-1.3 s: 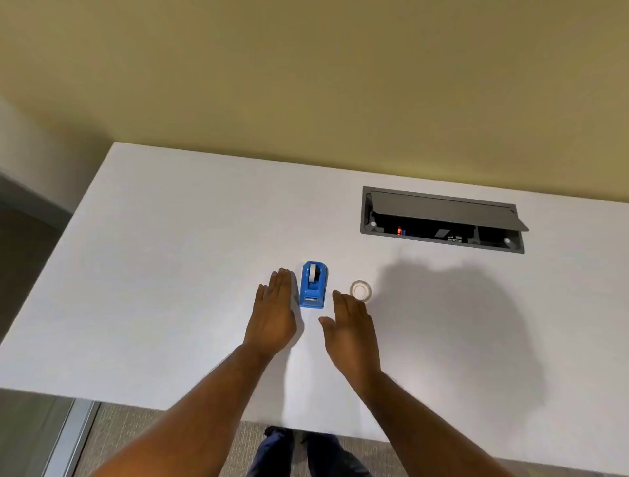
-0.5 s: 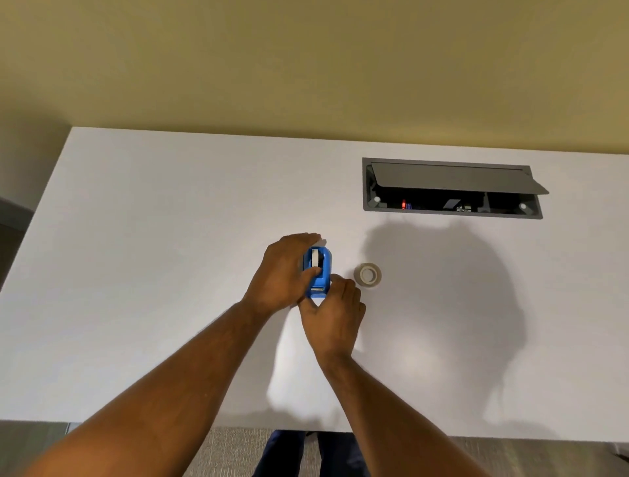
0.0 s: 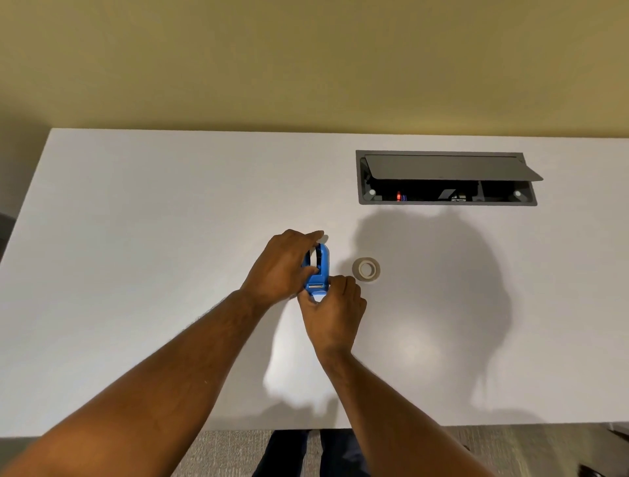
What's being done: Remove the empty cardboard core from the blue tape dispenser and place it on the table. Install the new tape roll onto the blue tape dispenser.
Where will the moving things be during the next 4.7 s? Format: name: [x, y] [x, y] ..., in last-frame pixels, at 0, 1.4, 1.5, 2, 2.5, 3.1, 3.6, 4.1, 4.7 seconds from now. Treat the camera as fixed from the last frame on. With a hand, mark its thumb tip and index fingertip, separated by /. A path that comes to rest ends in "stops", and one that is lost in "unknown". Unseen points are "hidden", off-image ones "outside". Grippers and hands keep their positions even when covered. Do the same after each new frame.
empty cardboard tape core: [313, 258] [320, 260] [321, 262] [322, 264] [296, 263] [261, 266] stops
black plastic spindle: [318, 258] [326, 260] [317, 263] [327, 265] [326, 269] [340, 280] [338, 277] [341, 271] [335, 267]
left hand: [317, 267]/[317, 234] [321, 273]/[321, 245] [323, 274]/[322, 246] [323, 278]/[315, 264] [300, 271]/[290, 261] [270, 276]/[259, 260] [270, 280]/[260, 261] [285, 269]/[279, 249] [323, 272]/[323, 252]
right hand: [300, 287]/[330, 286] [336, 267]/[329, 253] [335, 269]/[328, 252] [332, 273]/[325, 259] [330, 275]/[325, 264] [346, 284]/[340, 271] [345, 284]/[339, 270] [346, 277]/[342, 263] [344, 275]/[338, 258]

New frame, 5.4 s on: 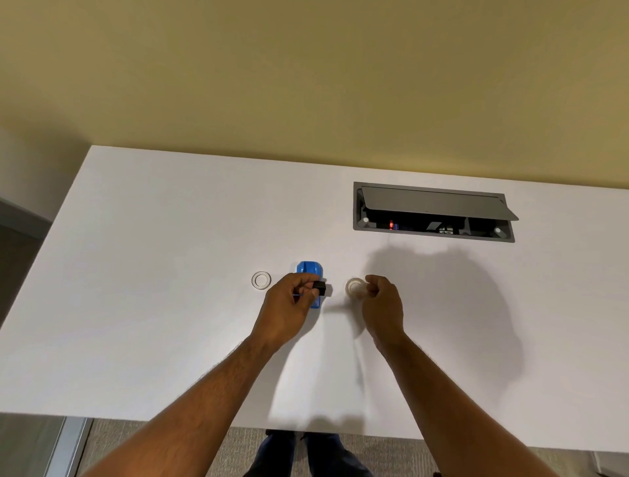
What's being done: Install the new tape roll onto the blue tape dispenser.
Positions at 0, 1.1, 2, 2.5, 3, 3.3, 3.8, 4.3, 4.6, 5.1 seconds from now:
new roll of clear tape: [356, 288] [351, 288] [327, 288] [325, 292] [322, 294] [314, 292] [317, 283] [313, 273] stops
black plastic spindle: [319, 288] [316, 287] [320, 288] [324, 291] [328, 294] [319, 293] [311, 285] [308, 273] [308, 271] hidden
left hand: [312, 290]/[319, 278] [309, 290]/[312, 276] [316, 289]/[322, 275] [315, 296]/[317, 282] [314, 298]/[317, 287] [303, 295]/[307, 285] [307, 288]/[310, 281] [302, 273]/[308, 270] [293, 267]/[301, 268] [293, 274]/[304, 273]
right hand: [361, 293]/[365, 279] [347, 299]/[351, 279] [328, 302]/[327, 277] [324, 304]/[324, 282] [325, 310]/[323, 280] [334, 294]/[326, 272] [310, 288]/[316, 277] [313, 275]/[312, 268] [315, 273]/[317, 271] [306, 277]/[312, 269]

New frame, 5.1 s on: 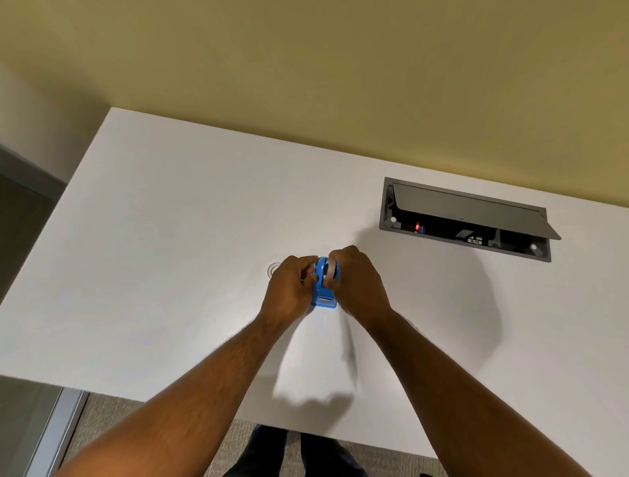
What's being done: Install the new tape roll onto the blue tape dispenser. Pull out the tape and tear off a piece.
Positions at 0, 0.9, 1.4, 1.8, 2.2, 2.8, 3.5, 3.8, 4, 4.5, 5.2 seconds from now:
left hand: [313, 271]/[324, 271] [316, 274]/[327, 272] [311, 269]/[317, 265] [315, 268]/[321, 272] [326, 278]/[321, 276] [323, 269]/[318, 275] [314, 274]/[317, 272] [318, 273]/[317, 271] stops
right hand: [326, 275]/[333, 267] [326, 278]/[332, 254] [347, 288]/[342, 278] [337, 295]/[339, 266] [334, 300]/[342, 265] [331, 307]/[336, 276] [344, 286]/[344, 270] [344, 272]/[338, 268] [339, 267]/[336, 277] [326, 263]/[327, 282] [329, 278]/[327, 287]

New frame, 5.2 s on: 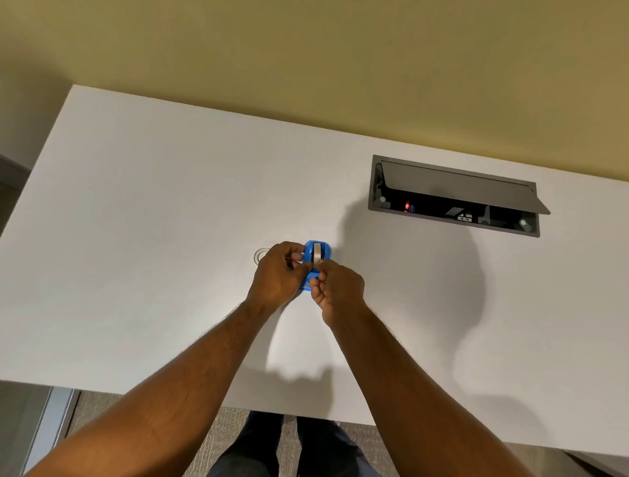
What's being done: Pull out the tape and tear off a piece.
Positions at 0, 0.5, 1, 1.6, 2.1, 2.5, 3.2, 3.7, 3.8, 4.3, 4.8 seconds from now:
left hand: [308, 262]/[304, 255] [311, 263]/[315, 245] [311, 264]/[316, 246] [315, 268]/[318, 245] [309, 268]/[316, 245] [310, 269]/[313, 240] [302, 267]/[334, 251] stops
right hand: [318, 262]/[316, 271] [317, 264]/[314, 274] [314, 263]/[313, 269] [310, 272]/[310, 279] [323, 273]/[317, 281] [318, 274]/[318, 282] [317, 280]/[314, 284] [315, 288]/[312, 292] [314, 288]/[311, 292] [311, 298]/[313, 308] [310, 311]/[311, 315]

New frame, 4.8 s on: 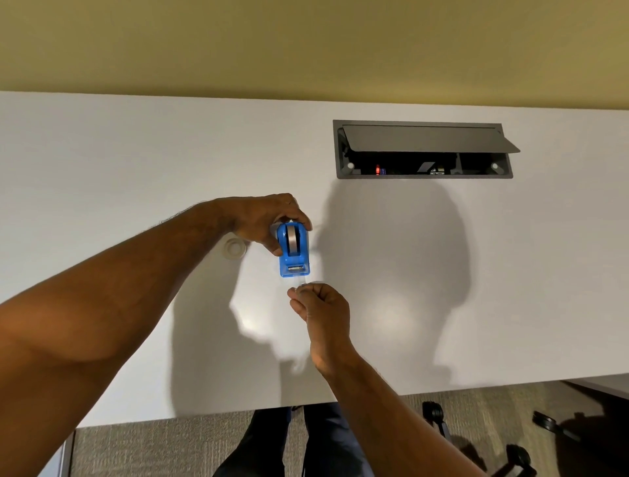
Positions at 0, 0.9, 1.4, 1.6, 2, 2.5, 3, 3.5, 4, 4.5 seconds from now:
right hand: [293, 295]/[294, 299] [301, 285]/[294, 290] [299, 275]/[295, 281] [298, 273]/[295, 278] [295, 271]/[295, 280] [299, 282]/[292, 286] [296, 287]/[295, 291] [298, 272]/[319, 279] [297, 274]/[317, 273] [305, 278]/[316, 270]

